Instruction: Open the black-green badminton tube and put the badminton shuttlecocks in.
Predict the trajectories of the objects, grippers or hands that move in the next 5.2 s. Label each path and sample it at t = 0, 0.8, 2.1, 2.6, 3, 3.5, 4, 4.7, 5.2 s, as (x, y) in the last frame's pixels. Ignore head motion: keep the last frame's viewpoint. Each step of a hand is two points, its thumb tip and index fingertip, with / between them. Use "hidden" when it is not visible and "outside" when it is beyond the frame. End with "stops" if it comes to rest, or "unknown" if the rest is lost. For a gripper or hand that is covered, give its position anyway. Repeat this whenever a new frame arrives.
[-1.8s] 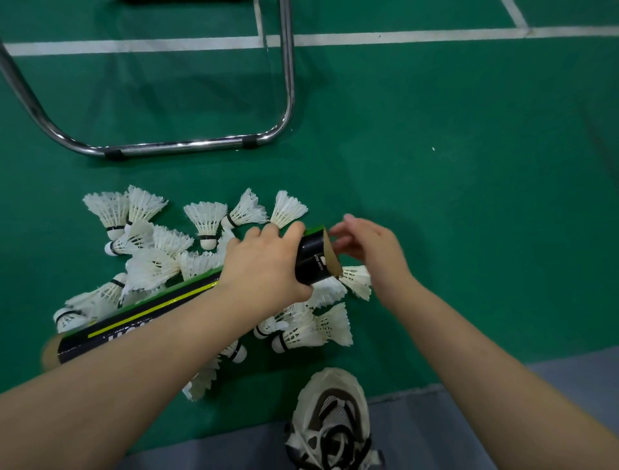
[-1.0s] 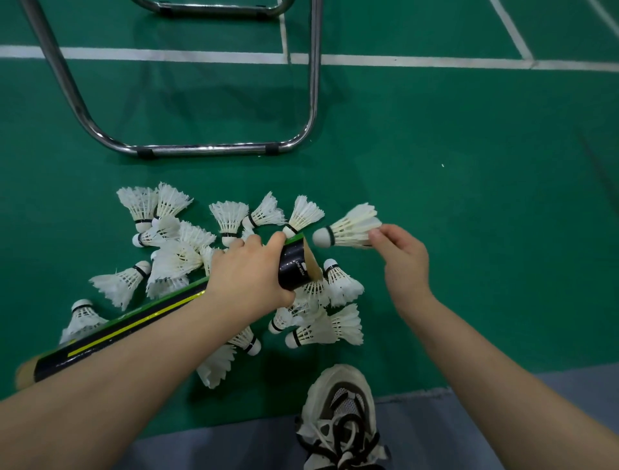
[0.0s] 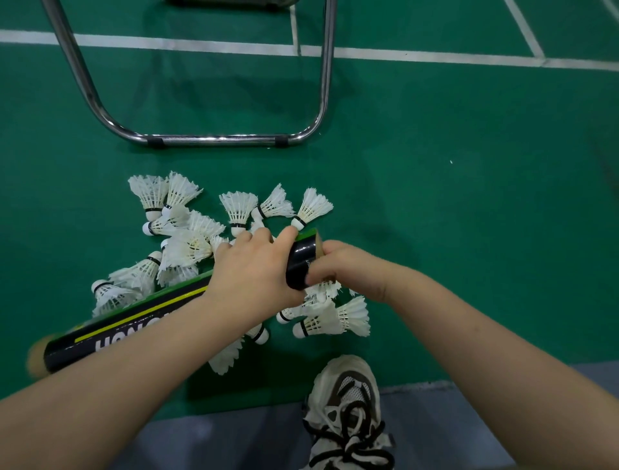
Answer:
black-green shuttlecock tube: (176, 304) (183, 301) (169, 314) (168, 306) (145, 298) (131, 254) outside outside outside
white feather shuttlecock: (354, 316) (356, 286) (370, 267) (370, 267) (370, 267) (370, 267) hidden hidden hidden
white feather shuttlecock: (319, 323) (319, 323) (328, 294) (308, 241) hidden hidden hidden hidden hidden
left hand: (308, 281)/(294, 229) (302, 279)/(286, 230) (294, 291)/(277, 246) (289, 286)/(271, 240) (275, 274)/(259, 225) (231, 206)/(207, 146) outside outside outside
right hand: (307, 282)/(299, 276) (365, 273)/(363, 286) (342, 277)/(340, 285) (315, 235)/(310, 246) (264, 269)/(258, 269) (181, 175)/(212, 198) outside outside outside

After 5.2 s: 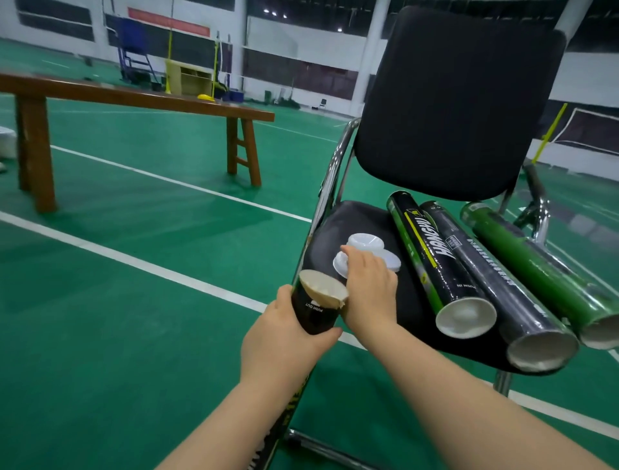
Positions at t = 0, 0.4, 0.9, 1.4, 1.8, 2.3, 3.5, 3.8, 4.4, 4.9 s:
black-green shuttlecock tube: (288, 397) (281, 410) (269, 451) outside outside outside outside outside outside outside
white plastic tube lid: (346, 264) (362, 249) (343, 297) (346, 384) (401, 365) (391, 377) hidden hidden outside hidden
left hand: (341, 321)/(303, 299) (343, 328)/(302, 300) (367, 381)/(317, 305) outside/(306, 335) outside/(319, 339) outside/(325, 366) outside/(378, 398) outside/(360, 429) outside/(357, 374) unknown
right hand: (344, 281)/(344, 241) (358, 246)/(356, 239) (342, 241)/(330, 254) (327, 298)/(322, 321) (416, 289)/(405, 301) (389, 310)/(390, 335) (296, 403)/(296, 323) (268, 439)/(290, 317) outside/(351, 370) unknown

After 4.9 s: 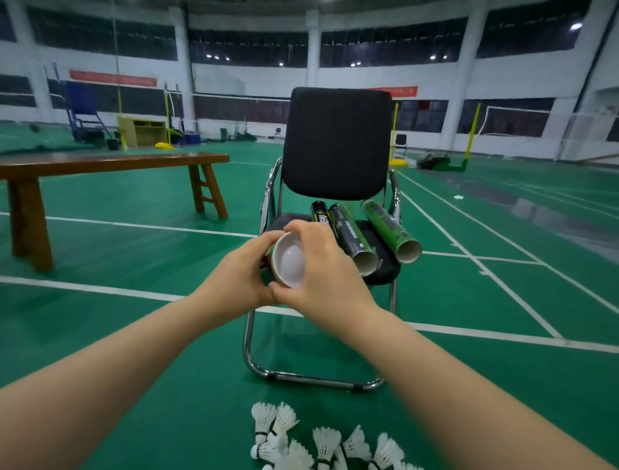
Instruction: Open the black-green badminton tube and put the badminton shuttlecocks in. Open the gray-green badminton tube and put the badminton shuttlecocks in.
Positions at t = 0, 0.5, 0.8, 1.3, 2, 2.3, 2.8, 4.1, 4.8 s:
black-green shuttlecock tube: (280, 264) (360, 203) (377, 219) (368, 234) (365, 233) (365, 233) (365, 233) hidden hidden
gray-green shuttlecock tube: (350, 235) (350, 235) (350, 235) (352, 233) (349, 229) (349, 210) (233, 254) (141, 427) (137, 437)
white plastic tube lid: (290, 261) (393, 221) (400, 241) (381, 260) (383, 257) (383, 257) (383, 257) hidden hidden
left hand: (295, 294)/(297, 236) (373, 228)/(372, 181) (383, 245)/(389, 206) (362, 251)/(367, 232) (341, 259)/(352, 221) (348, 248)/(355, 200) (300, 284)/(303, 223) (204, 437)/(207, 387) (202, 450)/(204, 402)
right hand: (269, 279)/(283, 223) (369, 231)/(399, 189) (379, 246)/(403, 218) (376, 270)/(383, 240) (348, 269)/(351, 237) (343, 242)/(358, 211) (271, 282)/(292, 239) (219, 408)/(228, 392) outside

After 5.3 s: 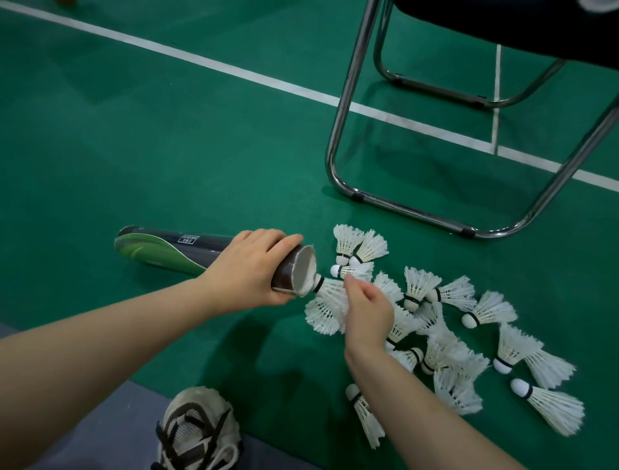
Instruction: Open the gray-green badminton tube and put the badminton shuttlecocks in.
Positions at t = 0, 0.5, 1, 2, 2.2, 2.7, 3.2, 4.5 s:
gray-green shuttlecock tube: (213, 255) (203, 282) (169, 276) (185, 281) (199, 278) (211, 273) (218, 267) (240, 270)
white feather shuttlecock: (324, 315) (324, 315) (324, 315) (305, 269) (321, 263) hidden hidden hidden
white feather shuttlecock: (384, 297) (384, 297) (384, 297) (384, 297) (384, 297) (384, 297) hidden (345, 257)
left hand: (294, 294)/(297, 239) (300, 296)/(296, 239) (273, 276)/(264, 224) (290, 292)/(282, 239) (300, 293)/(292, 237) (300, 284)/(301, 238) (313, 291)/(306, 235) (332, 288)/(326, 236)
right hand: (344, 278)/(337, 292) (305, 249)/(307, 257) (317, 252)/(315, 256) (304, 259)/(293, 249) (320, 258)/(331, 233) (271, 290)/(269, 284) (329, 278)/(338, 253) (328, 263)/(339, 226)

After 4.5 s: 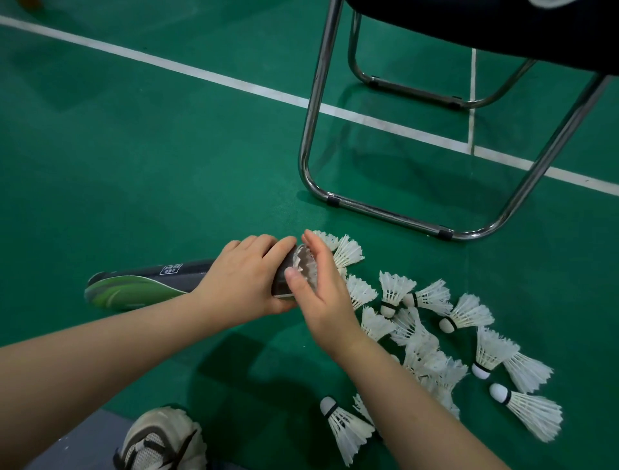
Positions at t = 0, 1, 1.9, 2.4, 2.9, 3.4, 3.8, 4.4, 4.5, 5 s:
gray-green shuttlecock tube: (193, 282) (191, 263) (168, 279) (179, 280) (186, 269) (181, 251) (179, 252) (166, 275) (168, 275) (190, 256)
white feather shuttlecock: (360, 292) (360, 292) (314, 250) (293, 256) hidden hidden hidden hidden hidden hidden
white feather shuttlecock: (325, 241) (325, 241) (325, 241) (325, 241) (325, 241) (325, 241) (313, 236) (278, 236) (281, 240) hidden
left hand: (294, 298)/(288, 243) (285, 293)/(285, 233) (266, 300)/(264, 241) (282, 289)/(274, 234) (269, 292)/(283, 253) (273, 276)/(271, 220) (270, 275)/(268, 219) (276, 273)/(263, 222) (276, 274)/(268, 226) (288, 275)/(281, 223)
right hand: (284, 273)/(299, 233) (319, 254)/(327, 237) (321, 260)/(328, 220) (293, 275)/(298, 242) (256, 310)/(253, 304) (316, 231)/(329, 219) (318, 230)/(319, 235) (273, 252)/(265, 261) (260, 262)/(264, 277) (334, 236)/(334, 226)

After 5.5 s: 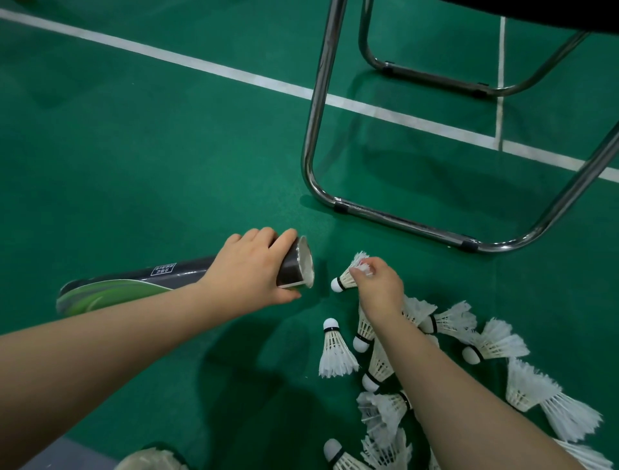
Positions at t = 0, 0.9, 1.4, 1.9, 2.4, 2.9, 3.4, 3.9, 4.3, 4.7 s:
gray-green shuttlecock tube: (182, 281) (158, 310) (155, 325) (113, 359) (132, 354) (157, 335) (184, 309) (177, 322) (188, 330) (210, 313)
white feather shuttlecock: (336, 350) (336, 350) (332, 365) (332, 352) (294, 354) hidden hidden hidden hidden hidden
white feather shuttlecock: (366, 331) (366, 331) (366, 331) (366, 331) (366, 331) (366, 331) (366, 331) (377, 297) (337, 301) hidden
left hand: (298, 295)/(290, 230) (293, 326)/(289, 264) (282, 357)/(284, 283) (255, 381)/(252, 301) (270, 382)/(269, 303) (288, 364)/(298, 300) (315, 345)/(323, 281) (320, 331)/(319, 265) (331, 336)/(321, 264) (337, 349)/(336, 287)
right hand: (354, 264)/(360, 260) (278, 338)/(271, 313) (327, 342)/(333, 324) (337, 342)/(342, 324) (294, 338)/(302, 308) (269, 382)/(274, 366) (368, 306)/(383, 280) (387, 290)/(383, 302) (340, 312)/(317, 318) (315, 358)/(314, 338)

